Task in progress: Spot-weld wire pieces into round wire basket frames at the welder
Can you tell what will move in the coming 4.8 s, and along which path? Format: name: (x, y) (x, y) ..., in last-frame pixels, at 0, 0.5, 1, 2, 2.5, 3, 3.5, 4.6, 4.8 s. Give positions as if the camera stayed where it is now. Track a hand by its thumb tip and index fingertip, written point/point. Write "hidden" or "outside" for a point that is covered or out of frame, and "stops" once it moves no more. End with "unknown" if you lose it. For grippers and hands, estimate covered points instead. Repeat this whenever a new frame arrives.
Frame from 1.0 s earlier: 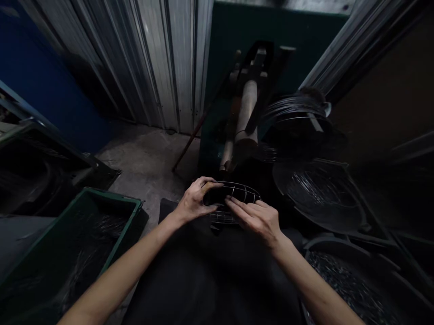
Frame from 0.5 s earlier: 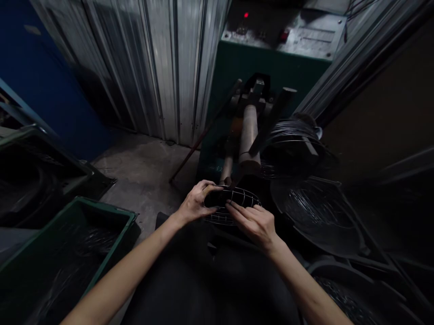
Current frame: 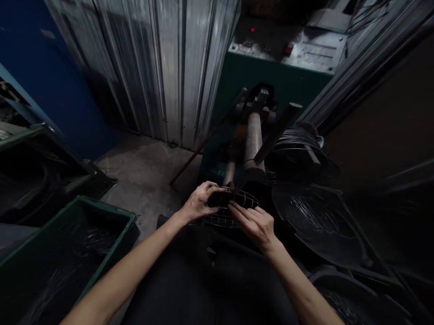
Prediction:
round wire basket frame: (232, 207) (232, 206) (234, 227) (237, 230) (234, 213) (230, 204) (225, 209) (233, 224) (228, 218)
left hand: (218, 207)/(225, 190) (211, 206)/(214, 183) (216, 224)/(216, 205) (220, 228)/(231, 208) (219, 212)/(227, 194) (213, 210)/(216, 184) (207, 210)/(205, 191) (214, 223)/(218, 207) (216, 223)/(218, 205)
right hand: (238, 211)/(229, 206) (272, 257)/(265, 242) outside (243, 232)/(231, 224) (240, 215)/(229, 209) (240, 213)/(228, 206) outside outside outside

